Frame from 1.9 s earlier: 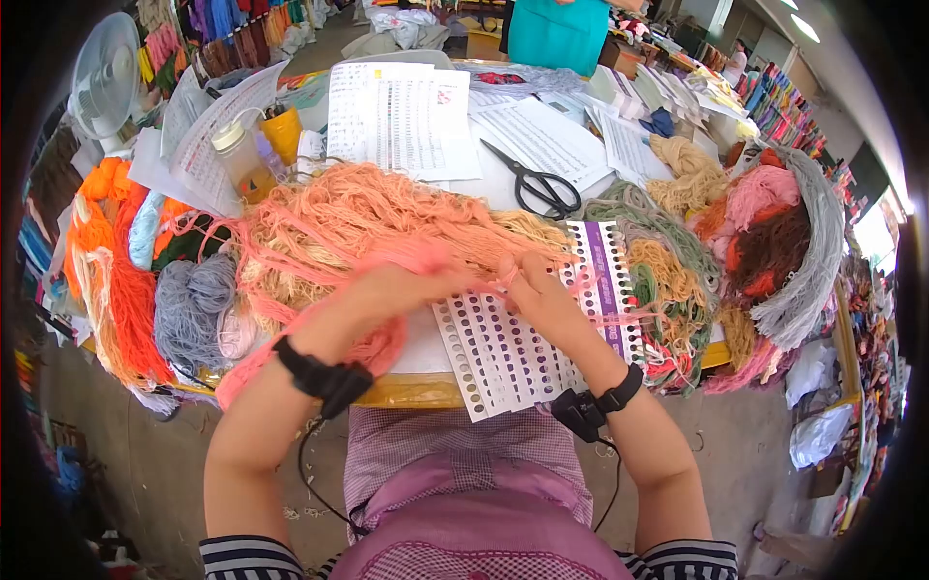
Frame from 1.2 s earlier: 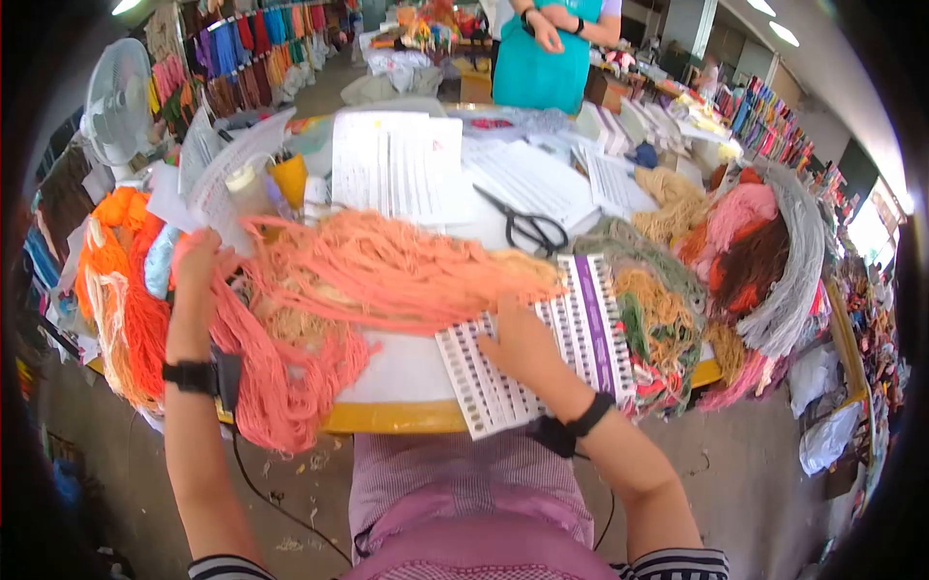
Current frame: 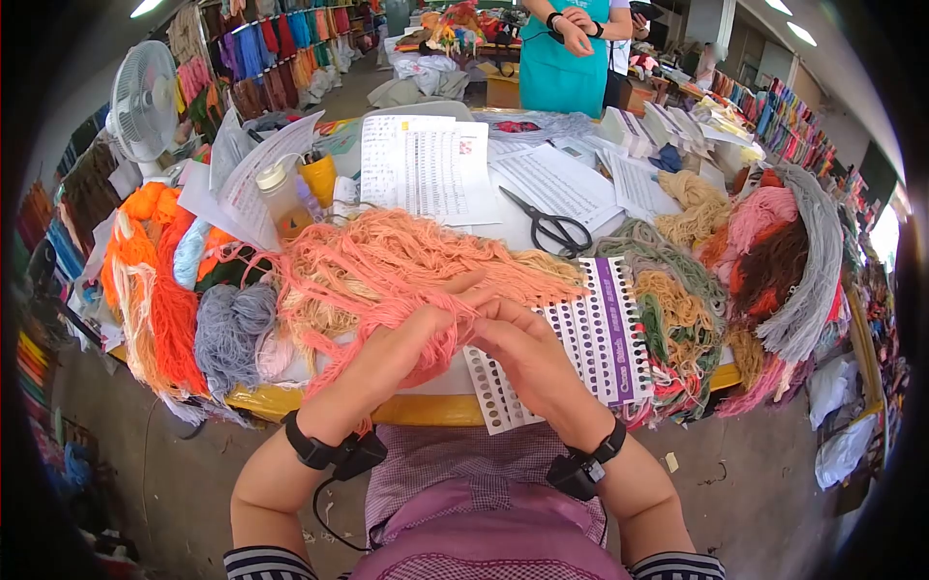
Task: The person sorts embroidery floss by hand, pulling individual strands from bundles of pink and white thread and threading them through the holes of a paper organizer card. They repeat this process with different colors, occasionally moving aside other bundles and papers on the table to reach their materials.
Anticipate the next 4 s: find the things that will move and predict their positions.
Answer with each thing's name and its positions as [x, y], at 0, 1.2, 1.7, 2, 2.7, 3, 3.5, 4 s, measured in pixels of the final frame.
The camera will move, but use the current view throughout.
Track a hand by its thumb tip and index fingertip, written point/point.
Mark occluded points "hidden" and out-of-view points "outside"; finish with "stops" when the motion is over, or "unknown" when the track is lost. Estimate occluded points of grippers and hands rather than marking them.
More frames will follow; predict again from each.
coral pink floss bundle: [421, 322] [411, 331] [397, 318] [400, 320] [244, 280] [283, 328] [398, 332] [399, 328]
left hand: [445, 312]/[485, 292] [434, 311]/[456, 309] [446, 314]/[456, 310] [430, 298]/[438, 299] [136, 266]/[138, 269] [226, 253]/[249, 200] [517, 307]/[522, 322] [527, 307]/[530, 322]
right hand: [477, 325]/[463, 318] [471, 325]/[463, 323] [472, 326]/[471, 323] [479, 317]/[474, 314] [786, 168]/[785, 170] [785, 180]/[778, 181] [536, 309]/[540, 307] [535, 317]/[542, 306]

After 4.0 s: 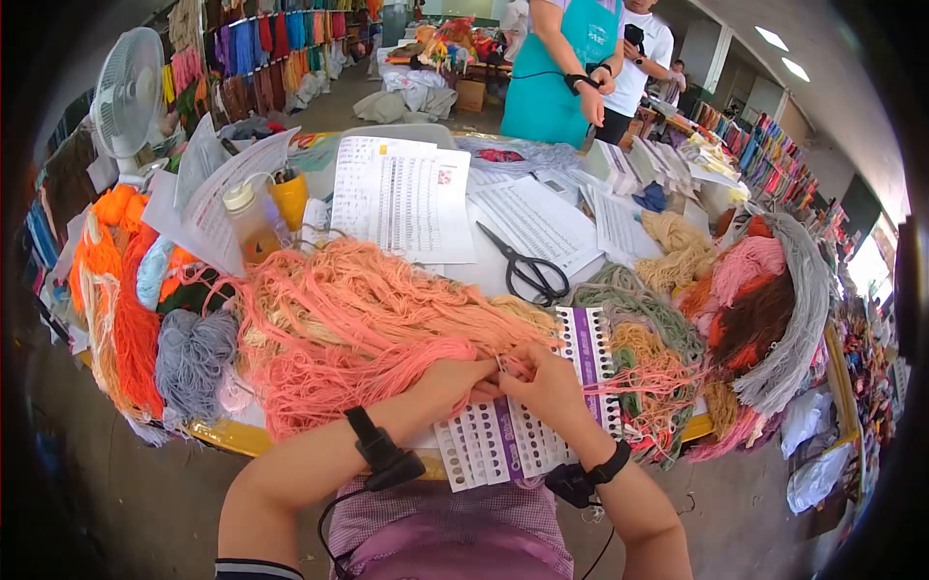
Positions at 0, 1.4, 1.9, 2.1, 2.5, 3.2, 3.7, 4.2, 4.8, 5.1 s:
coral pink floss bundle: [363, 377] [287, 350] [284, 338] [378, 371] [399, 363] [387, 367] [385, 367] [392, 358] [404, 369] [396, 371]
left hand: [497, 363]/[499, 376] [271, 240]/[278, 253] [314, 279]/[345, 287] [429, 335]/[458, 339] [433, 362]/[456, 361] [440, 372]/[454, 360] [447, 374]/[458, 364] [437, 359]/[452, 343] [429, 367]/[459, 348] [440, 351]/[471, 349]
right hand: [505, 375]/[514, 362] [493, 386]/[513, 360] [451, 379]/[453, 367] [446, 378]/[437, 379] [490, 383]/[479, 375] [478, 390]/[474, 380] [472, 387]/[467, 377] [499, 363]/[486, 354] [502, 346]/[487, 356] [464, 380]/[452, 372]

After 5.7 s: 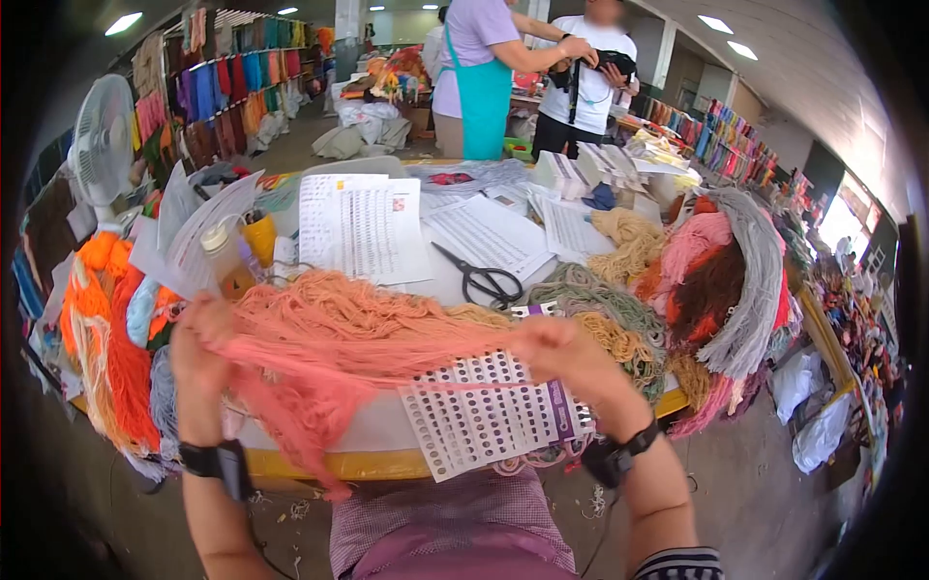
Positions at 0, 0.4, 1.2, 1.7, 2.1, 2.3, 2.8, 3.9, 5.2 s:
coral pink floss bundle: [290, 380] [249, 359] [350, 378] [351, 382] [363, 361] [369, 359] [367, 365] [407, 343] [344, 364]
left hand: [201, 296]/[199, 306] [116, 320]/[119, 321] [468, 358]/[473, 367] [477, 352]/[482, 361] [421, 339]/[427, 339] [427, 337]/[430, 340] [473, 358]/[488, 347] [462, 348]/[468, 353] [394, 366]/[397, 318]
right hand: [533, 333]/[521, 343] [707, 231]/[705, 236] [484, 358]/[488, 355] [483, 364]/[486, 355] [481, 369]/[488, 355] [476, 370]/[487, 359] [484, 347]/[503, 341] [479, 362]/[497, 341] [407, 373]/[412, 358]

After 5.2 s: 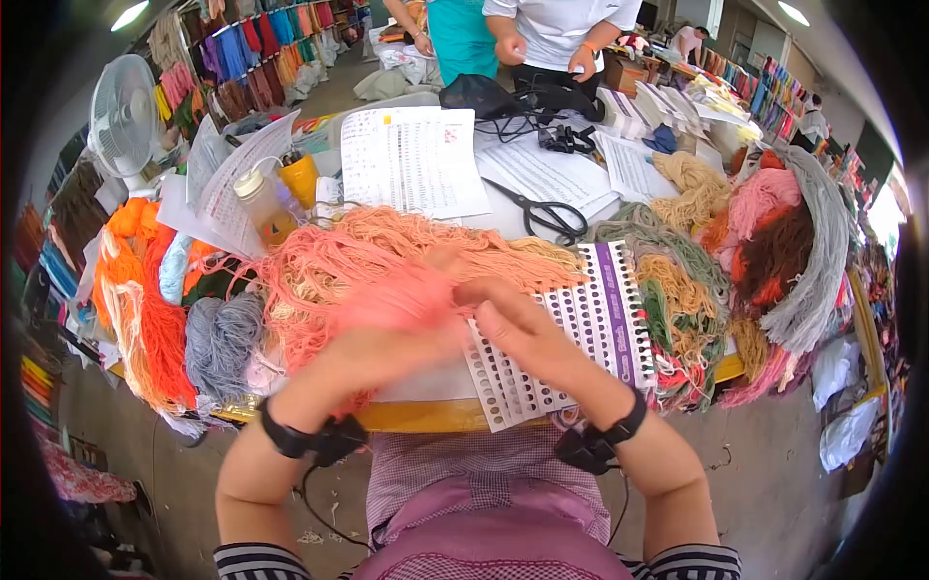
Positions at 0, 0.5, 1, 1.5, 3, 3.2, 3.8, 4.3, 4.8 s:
coral pink floss bundle: [392, 307] [435, 320] [414, 325] [414, 318] [413, 313] [413, 310] [277, 334] [283, 343] [399, 317]
left hand: [451, 310]/[454, 254] [453, 285]/[490, 285] [474, 309]/[491, 301] [479, 306]/[494, 295] [474, 312]/[482, 293] [463, 314]/[475, 304] [163, 281]/[158, 288] [172, 218]/[196, 188] [548, 300]/[551, 309]
right hand: [466, 318]/[471, 300] [499, 326]/[486, 320] [510, 332]/[500, 323] [503, 331]/[496, 321] [498, 329]/[494, 323] [508, 321]/[504, 316] [799, 262]/[793, 267] [844, 209]/[840, 210] [562, 290]/[569, 293]

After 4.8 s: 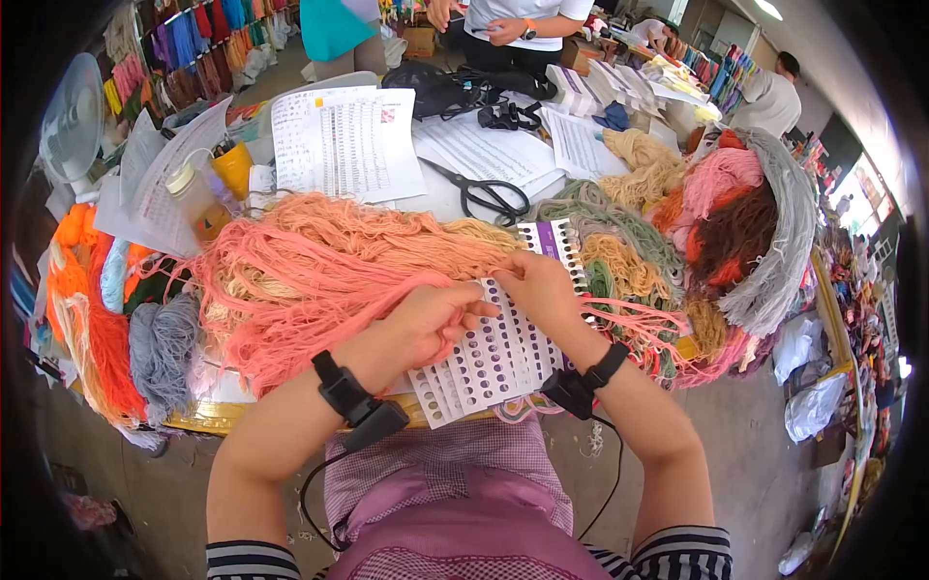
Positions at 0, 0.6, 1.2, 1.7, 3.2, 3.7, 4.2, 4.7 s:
coral pink floss bundle: [327, 312] [344, 303] [339, 289] [286, 318] [343, 326] [342, 316] [323, 311] [306, 324]
left hand: [484, 287]/[488, 295] [491, 275]/[496, 285] [492, 295]/[495, 296] [271, 231]/[270, 252] [363, 287]/[400, 278] [364, 274]/[379, 264] [384, 299]/[392, 280] [285, 246]/[288, 256]
right hand: [501, 274]/[509, 277] [507, 287]/[510, 269] [497, 282]/[517, 262] [492, 288]/[520, 269] [432, 318]/[414, 307] [428, 311]/[416, 307] [424, 307]/[415, 305] [482, 270]/[463, 274]

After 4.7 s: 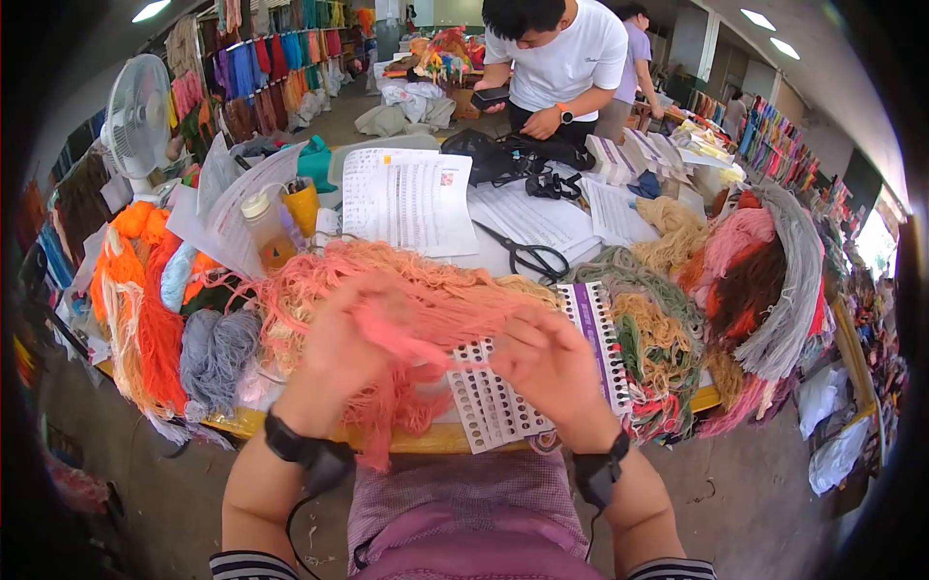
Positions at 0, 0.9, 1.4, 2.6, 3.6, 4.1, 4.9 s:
coral pink floss bundle: [389, 341] [284, 358] [416, 335] [471, 323] [327, 329] [443, 322] [443, 316]
left hand: [378, 277]/[383, 285] [221, 220]/[236, 210] [543, 324]/[545, 332] [508, 289]/[524, 291] [289, 220]/[290, 228] [461, 282]/[491, 290] [488, 312]/[492, 306]
right hand: [533, 311]/[519, 313] [803, 232]/[797, 238] [559, 313]/[561, 314] [548, 334]/[561, 324] [546, 339]/[569, 315] [484, 331]/[468, 333] [528, 327]/[512, 329]

